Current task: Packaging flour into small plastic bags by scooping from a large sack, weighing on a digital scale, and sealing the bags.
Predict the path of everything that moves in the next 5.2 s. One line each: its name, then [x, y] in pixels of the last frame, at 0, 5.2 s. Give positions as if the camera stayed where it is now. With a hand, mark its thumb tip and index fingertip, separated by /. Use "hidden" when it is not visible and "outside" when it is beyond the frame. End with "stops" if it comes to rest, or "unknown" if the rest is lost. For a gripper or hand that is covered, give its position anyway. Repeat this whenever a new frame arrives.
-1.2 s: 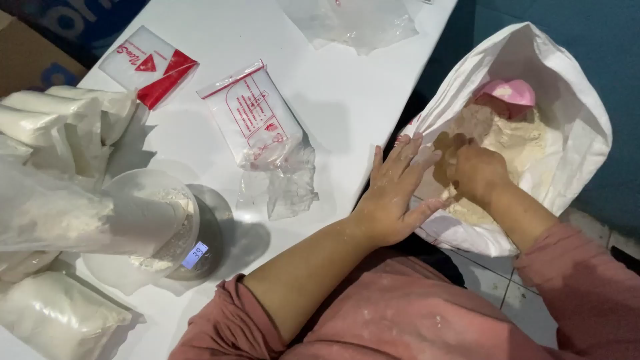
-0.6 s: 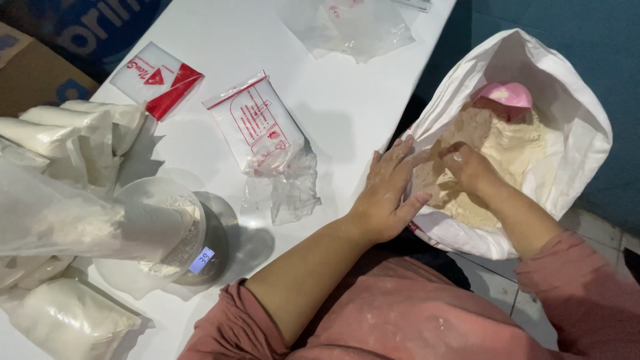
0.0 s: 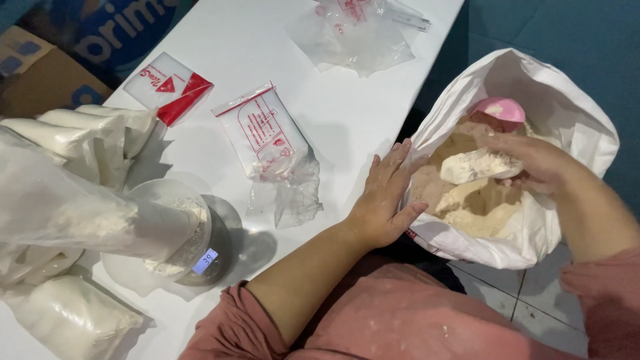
clear plastic bag of flour: [112, 222] [93, 209]
left hand: [424, 202]/[427, 158] outside

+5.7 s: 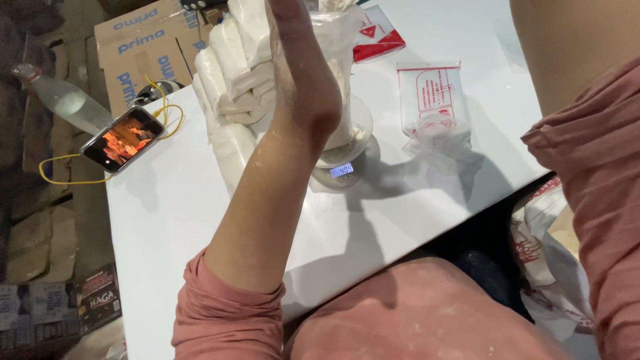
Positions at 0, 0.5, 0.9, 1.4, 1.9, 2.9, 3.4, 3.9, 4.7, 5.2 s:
clear plastic bag of flour: [335, 80] [333, 96] [333, 96] [333, 96] [333, 96] [330, 102] [325, 77] [424, 123] [442, 111] [440, 119]
clear plastic scoop: hidden [574, 52] outside hidden hidden hidden hidden hidden hidden hidden
left hand: outside [535, 35]/outside outside outside outside [311, 54]/[311, 43] [307, 44]/[303, 32] [412, 33]/[401, 17] [438, 75]/[411, 68] [388, 74]/[396, 81]

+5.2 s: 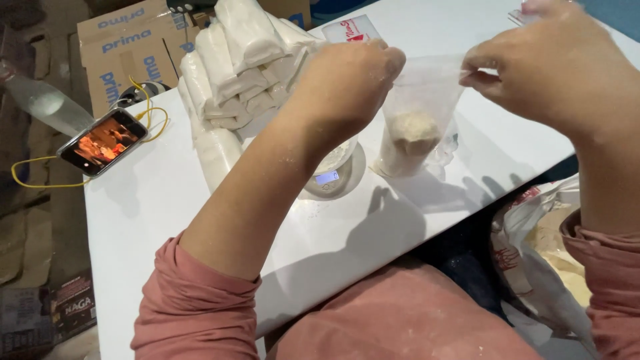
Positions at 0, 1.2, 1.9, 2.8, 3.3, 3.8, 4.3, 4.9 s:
clear plastic bag of flour: [415, 125] [410, 159] [407, 161] [402, 171] [403, 175] [403, 171] [404, 166] [406, 172]
left hand: [361, 80]/[369, 86] [426, 139]/[421, 142] [415, 126]/[412, 126] [400, 154]/[418, 145] [413, 155]/[423, 158] [407, 160]/[419, 150] [413, 142]/[422, 148] [416, 149]/[432, 141]
right hand: [475, 76]/[480, 72] [404, 106]/[398, 107] [415, 107]/[398, 119] [398, 110]/[382, 137] [447, 90]/[416, 135] [404, 105]/[387, 140] [454, 72]/[423, 121] [424, 81]/[400, 124]

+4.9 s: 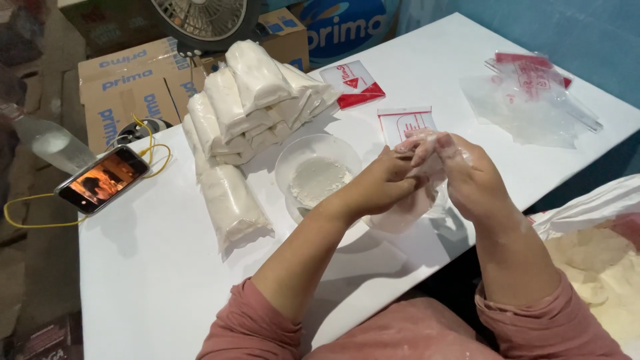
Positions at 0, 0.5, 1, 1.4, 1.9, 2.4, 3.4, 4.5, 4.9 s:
clear plastic bag of flour: [412, 203] [408, 206] [403, 218] [407, 211] [414, 213] [409, 212] [402, 213] stops
left hand: [422, 181]/[435, 173] [432, 184]/[429, 198] [417, 188]/[437, 170] [426, 205]/[437, 204] [429, 199]/[436, 210] [439, 189]/[445, 197] [425, 187]/[432, 177] [410, 188]/[407, 182] [409, 179]/[405, 177]
right hand: [433, 122]/[410, 160] [462, 122]/[435, 145] [414, 202]/[395, 166] [462, 208]/[434, 183] [438, 193]/[445, 215] [443, 181]/[445, 202] [429, 194]/[436, 205] [417, 188]/[421, 183] [412, 193]/[419, 189]

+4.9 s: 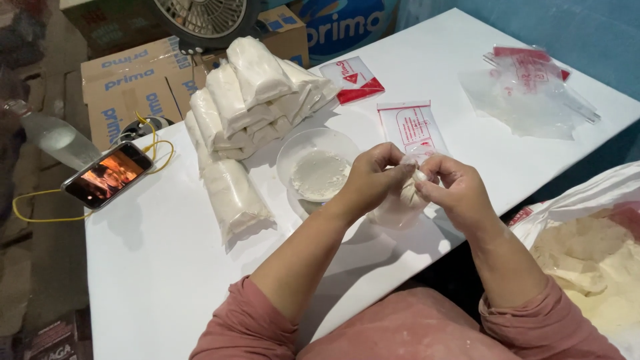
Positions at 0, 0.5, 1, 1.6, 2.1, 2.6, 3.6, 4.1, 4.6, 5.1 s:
clear plastic bag of flour: [402, 203] [392, 208] [398, 206] [402, 212] [400, 208] [400, 209] [407, 210] [408, 212] [414, 210] [410, 218]
left hand: [410, 172]/[405, 170] [403, 182]/[393, 178] [412, 196]/[416, 177] [424, 210]/[422, 199] [419, 184]/[409, 193] [419, 175]/[420, 183] [419, 192]/[428, 183] [420, 184]/[418, 172] [417, 180]/[408, 184] [420, 185]/[421, 179]
right hand: [413, 186]/[420, 183] [401, 188]/[405, 184] [418, 178]/[420, 180] [431, 191]/[444, 196] [427, 173]/[413, 165] [438, 179]/[430, 173] [431, 179]/[431, 175] [425, 187]/[430, 176] [420, 190]/[426, 186] [411, 201]/[430, 199]

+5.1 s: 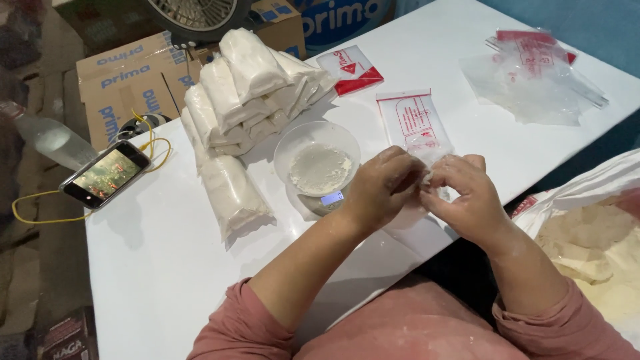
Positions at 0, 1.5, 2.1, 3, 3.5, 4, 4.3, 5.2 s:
left hand: [419, 176]/[420, 170] [417, 174]/[418, 163] [422, 170]/[418, 162] [419, 177]/[424, 167] [424, 187]/[427, 156] [425, 184]/[421, 116] [422, 179]/[418, 115] [414, 175]/[396, 125]
right hand: [410, 193]/[430, 190] [428, 178]/[423, 173] [425, 188]/[421, 184] [432, 179]/[428, 173] [429, 183]/[430, 171] [432, 184]/[426, 172] [429, 183]/[425, 175] [426, 177]/[425, 173]

